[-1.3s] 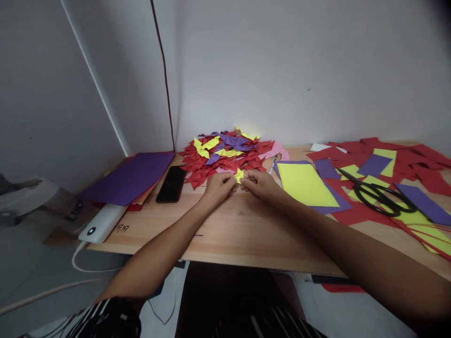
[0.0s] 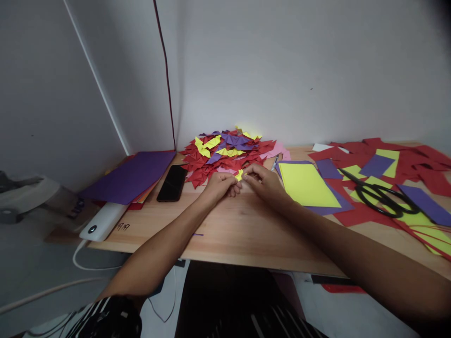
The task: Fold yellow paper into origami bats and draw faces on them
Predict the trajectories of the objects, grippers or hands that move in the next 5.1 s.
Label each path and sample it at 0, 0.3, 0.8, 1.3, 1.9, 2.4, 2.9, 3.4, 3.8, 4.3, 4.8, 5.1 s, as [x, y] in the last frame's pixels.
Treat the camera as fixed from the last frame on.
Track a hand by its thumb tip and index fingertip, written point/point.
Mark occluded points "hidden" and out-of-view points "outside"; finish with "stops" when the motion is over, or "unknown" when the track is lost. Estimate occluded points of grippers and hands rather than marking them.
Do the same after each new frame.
right hand: [245, 176]/[245, 179] [245, 176]/[246, 179] [245, 176]/[248, 179] [243, 177]/[248, 180] [244, 183]/[247, 186] [243, 181]/[245, 187] [241, 181]/[245, 186] [242, 182]/[245, 185] [242, 180]/[246, 176] [243, 183]/[245, 178] stops

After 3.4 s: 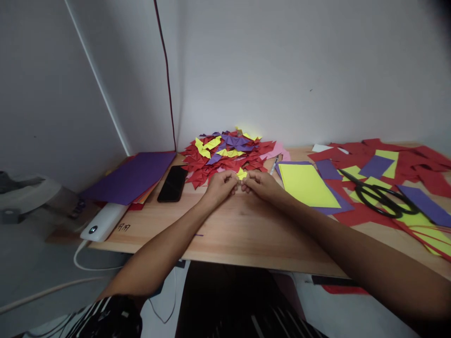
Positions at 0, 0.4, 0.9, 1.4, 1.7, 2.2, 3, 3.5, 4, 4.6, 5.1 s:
right hand: [242, 182]/[245, 185] [242, 181]/[246, 176] [243, 183]/[245, 179] [243, 184]/[246, 180] [242, 186]/[245, 184] [243, 187]/[242, 187] [239, 180]/[243, 185] [241, 183]/[243, 187] stops

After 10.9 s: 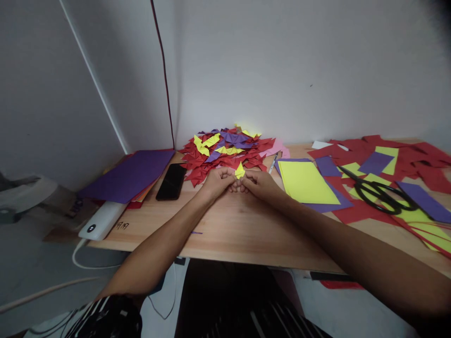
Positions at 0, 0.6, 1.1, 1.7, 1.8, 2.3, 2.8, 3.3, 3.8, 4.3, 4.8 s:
left hand: [237, 180]/[236, 181] [236, 178]/[236, 179] [238, 177]/[236, 179] [239, 177]/[237, 180] [240, 177]/[236, 180] [235, 179]/[234, 178] [239, 178]/[236, 172] [225, 170]/[227, 167] [240, 176]/[236, 166] [235, 174]/[231, 172] [229, 174]/[229, 172]
right hand: [243, 181]/[244, 189] [244, 180]/[244, 187] [244, 180]/[244, 187] [243, 179]/[245, 187] [242, 180]/[245, 188] [245, 167]/[245, 179] [244, 174]/[248, 178] [245, 174]/[246, 180] [242, 176]/[242, 184] [244, 171]/[246, 178] [244, 172]/[245, 170]

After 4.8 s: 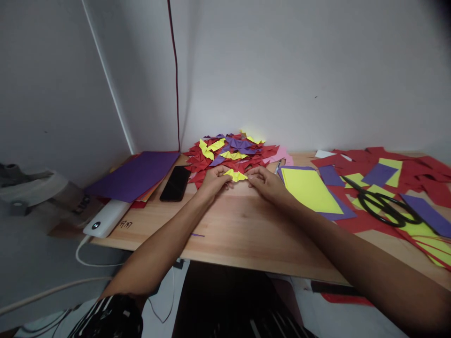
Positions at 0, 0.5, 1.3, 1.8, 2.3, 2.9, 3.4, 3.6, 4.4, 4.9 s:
yellow origami bat: [236, 176] [238, 176] [240, 185] [240, 188] [242, 191] [240, 191] [235, 197] stops
white pen with black cap: [278, 168] [278, 168] [275, 175] [269, 182] [277, 157] [265, 178] [256, 194] stops
left hand: [233, 179]/[233, 176] [232, 179]/[236, 172] [232, 185]/[239, 183] [231, 187]/[240, 186] [231, 191]/[240, 190] [230, 191]/[237, 192] [228, 197]/[236, 200] stops
right hand: [249, 177]/[249, 176] [251, 176]/[254, 181] [282, 170]/[275, 169] [274, 175]/[271, 180] [268, 160]/[269, 161] unknown

